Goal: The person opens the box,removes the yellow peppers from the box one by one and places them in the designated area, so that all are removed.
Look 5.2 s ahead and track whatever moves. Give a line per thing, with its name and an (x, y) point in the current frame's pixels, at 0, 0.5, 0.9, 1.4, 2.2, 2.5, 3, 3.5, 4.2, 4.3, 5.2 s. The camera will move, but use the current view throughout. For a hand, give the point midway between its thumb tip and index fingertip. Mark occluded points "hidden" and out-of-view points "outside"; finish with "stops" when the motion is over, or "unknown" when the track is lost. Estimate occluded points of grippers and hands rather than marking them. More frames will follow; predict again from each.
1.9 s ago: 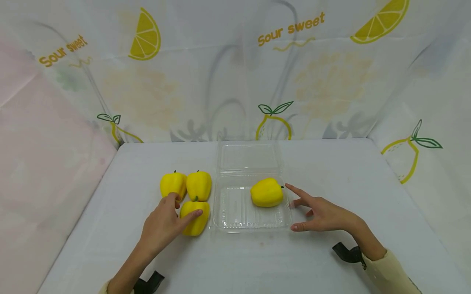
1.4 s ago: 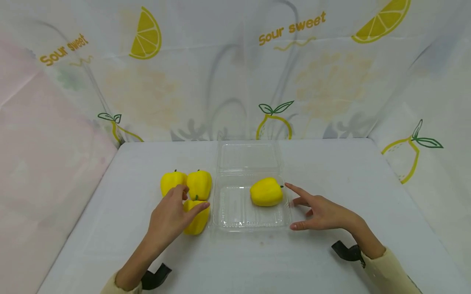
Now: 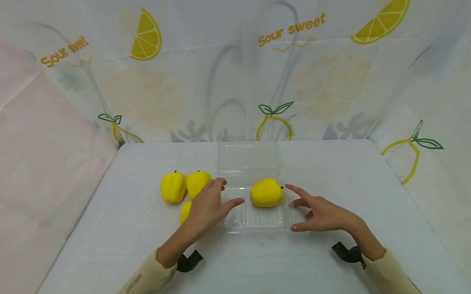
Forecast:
left hand: (231, 194) (241, 192) (245, 192) (251, 194) (258, 192) (260, 193) (261, 194) (260, 197) (260, 198) (260, 198) (254, 201)

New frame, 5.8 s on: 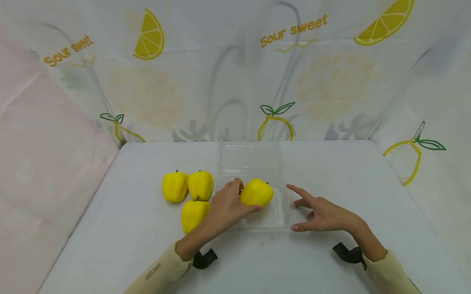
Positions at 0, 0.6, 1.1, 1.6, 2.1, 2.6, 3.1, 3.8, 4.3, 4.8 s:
yellow bell pepper: (256, 194) (252, 195) (248, 195) (241, 194) (230, 192) (222, 192) (214, 191) (201, 193) (191, 191) (178, 193)
left hand: (249, 201) (244, 203) (240, 204) (232, 203) (221, 200) (212, 200) (204, 200) (192, 199) (180, 199) (168, 200)

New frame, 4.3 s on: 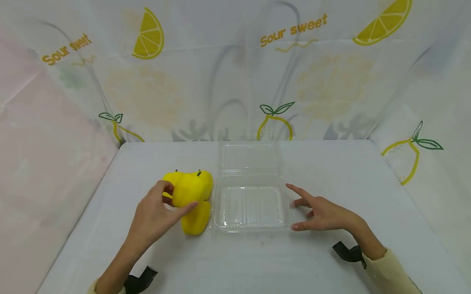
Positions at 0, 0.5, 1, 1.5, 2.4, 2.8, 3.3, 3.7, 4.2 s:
yellow bell pepper: (191, 191) (178, 193) (169, 198) (164, 203) (165, 210) (166, 214) stops
left hand: (180, 199) (167, 200) (159, 206) (153, 213) (155, 216) (157, 219) stops

